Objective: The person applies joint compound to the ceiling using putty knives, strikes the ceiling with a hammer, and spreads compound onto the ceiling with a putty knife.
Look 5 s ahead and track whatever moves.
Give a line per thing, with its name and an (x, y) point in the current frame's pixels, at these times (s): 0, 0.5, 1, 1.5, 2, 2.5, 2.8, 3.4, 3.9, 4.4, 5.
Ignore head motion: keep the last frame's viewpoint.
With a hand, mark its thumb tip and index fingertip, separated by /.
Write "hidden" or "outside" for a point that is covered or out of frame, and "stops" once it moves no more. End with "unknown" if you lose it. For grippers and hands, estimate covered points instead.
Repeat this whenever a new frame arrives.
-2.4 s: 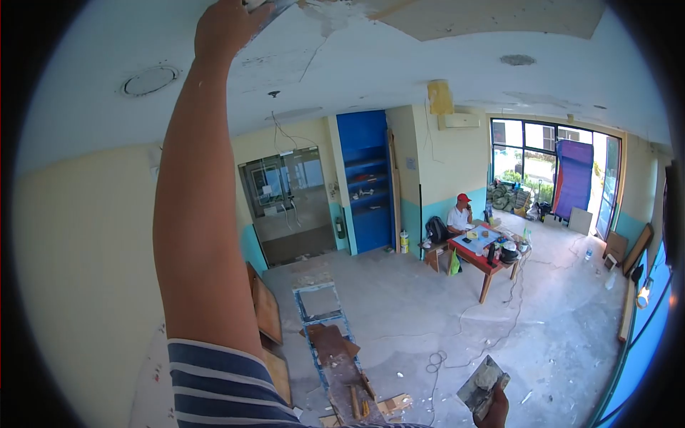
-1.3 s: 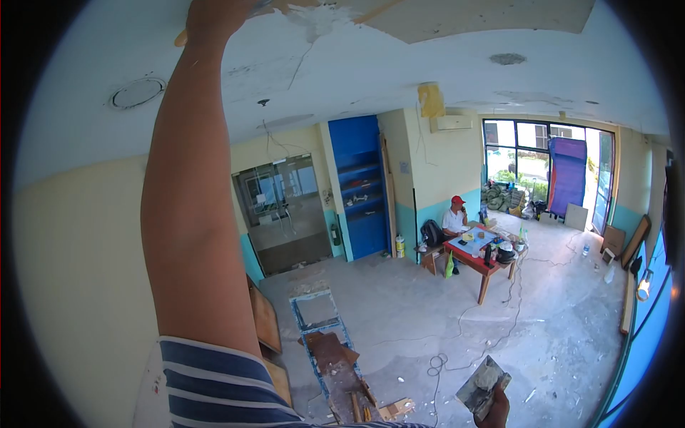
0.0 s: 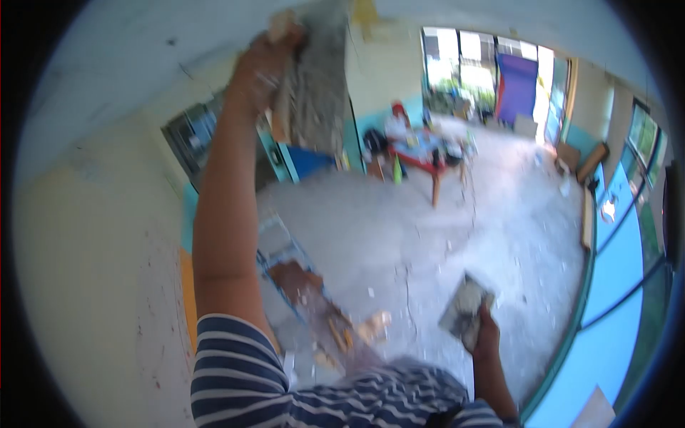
wide putty knife with wooden grip: (310, 86) (396, 325) (431, 319) (449, 331) (443, 360) (443, 363) (440, 361) (442, 359) (444, 360) (454, 348) (503, 305)
putty knife loaded with joint compound: (467, 311) (462, 313) (443, 343) (459, 342) (453, 367) (448, 370) (446, 367) (447, 366) (451, 369) (466, 359) (513, 323)
claw hammer with wooden handle: (336, 334) (336, 334) (336, 334) (336, 334) (336, 334) (336, 334) (336, 334) (341, 341) (338, 341) (347, 319) (284, 99)
left hand: (301, 33)/(292, 45) (404, 300)/(396, 302) (421, 324)/(425, 325) (401, 352)/(398, 350) (354, 361)/(350, 359) (350, 357)/(348, 352) (349, 353)/(346, 347) (353, 358)/(350, 355) (345, 352)/(340, 354) (359, 332)/(359, 333) (317, 107)/(306, 106)
right hand: (484, 305)/(471, 297) (477, 306)/(461, 303) (459, 330)/(443, 331) (471, 338)/(461, 336) (461, 359)/(454, 360) (454, 362)/(449, 364) (451, 360)/(447, 363) (453, 358)/(449, 361) (457, 360)/(453, 362) (478, 350)/(467, 350) (527, 326)/(511, 320)

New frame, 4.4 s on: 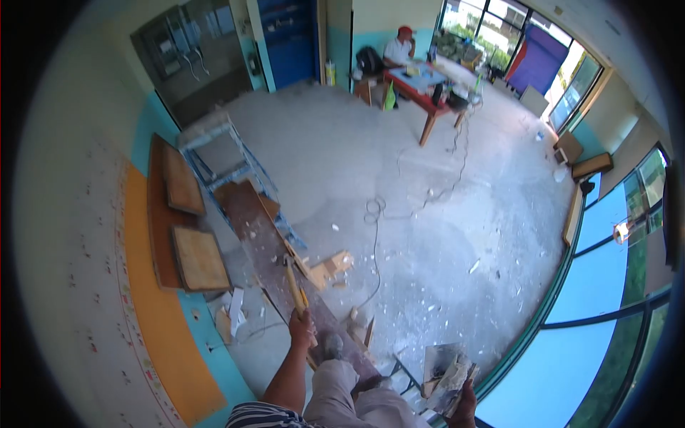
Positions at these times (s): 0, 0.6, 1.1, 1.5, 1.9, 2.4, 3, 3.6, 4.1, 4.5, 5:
wide putty knife with wooden grip: (440, 366) (554, 364) (583, 371) (592, 378) (588, 375) (587, 380) (588, 391) (592, 390) (587, 386) (584, 376) (551, 316)
putty knife loaded with joint compound: (453, 386) (552, 390) (574, 400) (578, 406) (576, 403) (573, 407) (574, 418) (579, 418) (574, 411) (573, 403) (544, 360)
right hand: (473, 380)/(456, 371) (566, 398)/(550, 383) (578, 415)/(571, 397) (578, 421)/(574, 405) (573, 423)/(571, 407) (568, 426)/(564, 415) outside/(572, 420) outside/(575, 420) outside/(569, 416) (579, 408)/(573, 392) (564, 366)/(548, 346)

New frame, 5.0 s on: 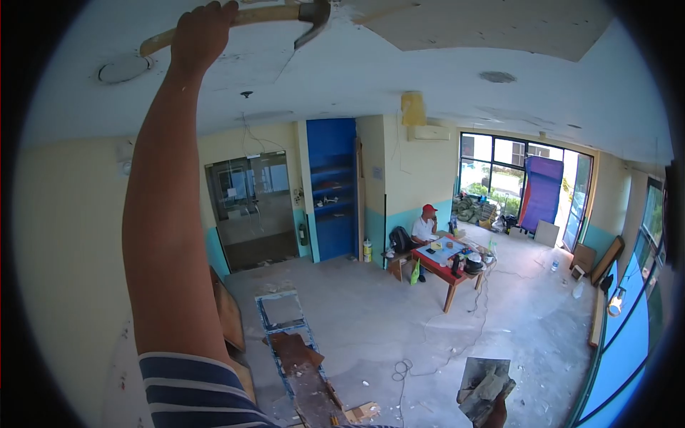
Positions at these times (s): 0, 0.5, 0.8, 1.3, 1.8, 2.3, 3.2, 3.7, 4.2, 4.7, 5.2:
wide putty knife with wooden grip: (482, 373) (469, 372) (470, 372) (467, 371) (468, 373) (467, 374) (469, 378) stops
putty knife loaded with joint compound: (487, 397) (475, 394) (476, 394) (473, 395) (473, 395) (473, 396) (473, 400) stops
claw hammer with wooden handle: (250, 16) (241, 4) (240, 1) (236, 8) outside (237, 4) (238, 1) (236, 4) (234, 12) (243, 21) (237, 2)
left hand: (224, 16)/(223, 13) (212, 1)/outside (209, 1)/outside outside outside (210, 5)/outside (210, 1)/outside (207, 6)/(211, 1) (207, 17)/(211, 10) (214, 18)/(219, 12) outside
right hand: (503, 397)/(489, 391) (492, 393)/(478, 387) (492, 392)/(478, 387) (490, 393)/(477, 387) (489, 394)/(476, 388) (489, 396)/(476, 389) (490, 399)/(476, 392) (490, 401)/(476, 395) (492, 402)/(479, 392) (491, 402)/(478, 394) (487, 402)/(475, 397)

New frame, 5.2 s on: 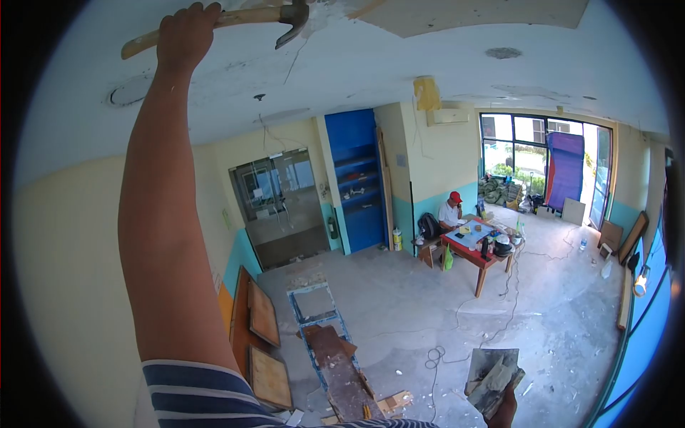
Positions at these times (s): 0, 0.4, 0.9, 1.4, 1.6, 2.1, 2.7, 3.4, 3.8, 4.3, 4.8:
wide putty knife with wooden grip: (490, 364) (490, 365) (490, 367) (492, 369) (488, 376) (463, 412) outside (452, 426) (460, 385) (427, 345) (442, 344)
putty knife loaded with joint compound: (496, 386) (495, 388) (495, 389) (497, 389) (495, 396) (472, 423) outside outside (463, 406) (492, 368) (497, 359)
claw hammer with wooden handle: (230, 18) (227, 26) (231, 26) (257, 101) (315, 250) (357, 427) (358, 411) (360, 417) stops
left hand: (204, 18)/(207, 14) (202, 31)/(203, 28) (208, 32)/(210, 28) (245, 121)/(240, 117) (319, 267)/(309, 264) outside (363, 422)/(356, 420) outside (450, 413)/(446, 414) (425, 358)/(427, 343) (436, 361)/(449, 353)
right hand: (510, 387)/(499, 381) (510, 387)/(499, 382) (511, 387)/(498, 381) (513, 388)/(500, 379) (512, 391)/(499, 384) (484, 415)/(474, 415) outside (470, 427)/outside (479, 398)/(466, 398) (511, 363)/(497, 361) (516, 355)/(508, 351)

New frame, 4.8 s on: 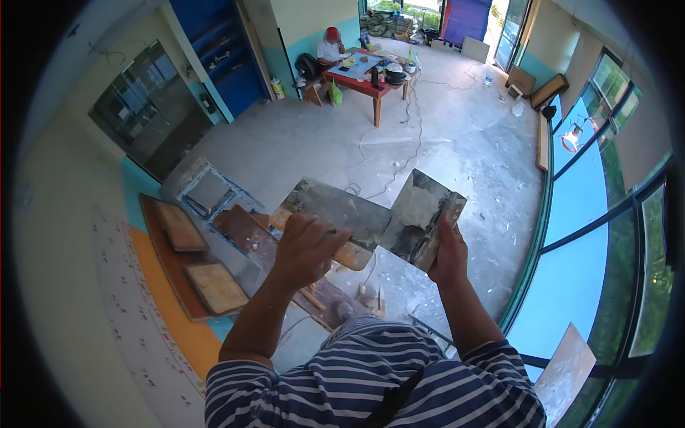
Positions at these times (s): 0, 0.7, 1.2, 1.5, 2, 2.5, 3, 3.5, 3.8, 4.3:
wide putty knife with wooden grip: (332, 219) (321, 257) (299, 236) (296, 225) hidden hidden hidden hidden hidden (79, 92)
putty knife loaded with joint compound: (421, 219) (387, 259) (396, 251) (389, 259) (387, 246) (395, 246) (394, 248) (397, 248) (398, 253) (396, 255)
left hand: (332, 244)/(346, 231) (321, 230)/(321, 227) (295, 261)/(309, 251) (298, 253)/(311, 242) unknown
right hand: (447, 214)/(434, 206) (407, 245)/(386, 245) (420, 237)/(407, 231) (411, 243)/(399, 236) (408, 234)/(388, 228) (416, 234)/(397, 227) (415, 240)/(402, 236) (416, 241)/(406, 237) (419, 247)/(405, 243) (416, 249)/(401, 245)

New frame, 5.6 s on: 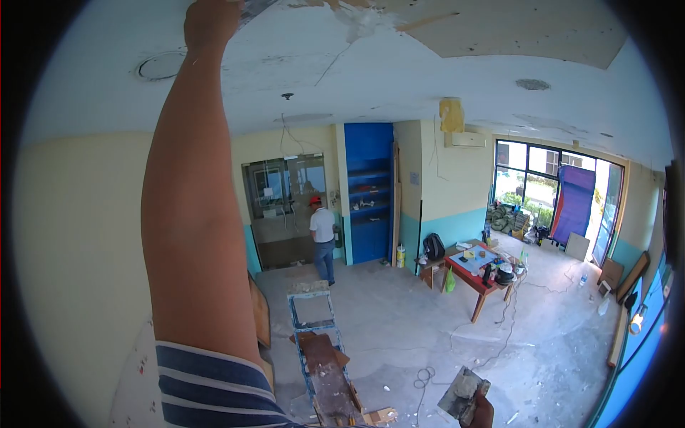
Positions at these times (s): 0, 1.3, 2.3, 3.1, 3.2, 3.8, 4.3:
wide putty knife with wooden grip: (253, 11) (238, 48) (235, 96) (406, 389) (401, 379) (411, 363) (488, 16)
putty knife loaded with joint compound: (464, 395) (462, 394) (470, 400) (471, 396) (485, 393) (505, 424) outside
left hand: outside (229, 44)/(207, 48) (225, 104)/(210, 103) (422, 369)/(415, 369) (412, 365)/(406, 362) (415, 354)/(408, 349) (476, 26)/(458, 18)
right hand: (480, 392)/(471, 390) (477, 391)/(468, 389) (486, 397)/(477, 394) (489, 391)/(476, 386) (502, 390)/(491, 383) (518, 425)/(511, 420) outside/(523, 427)

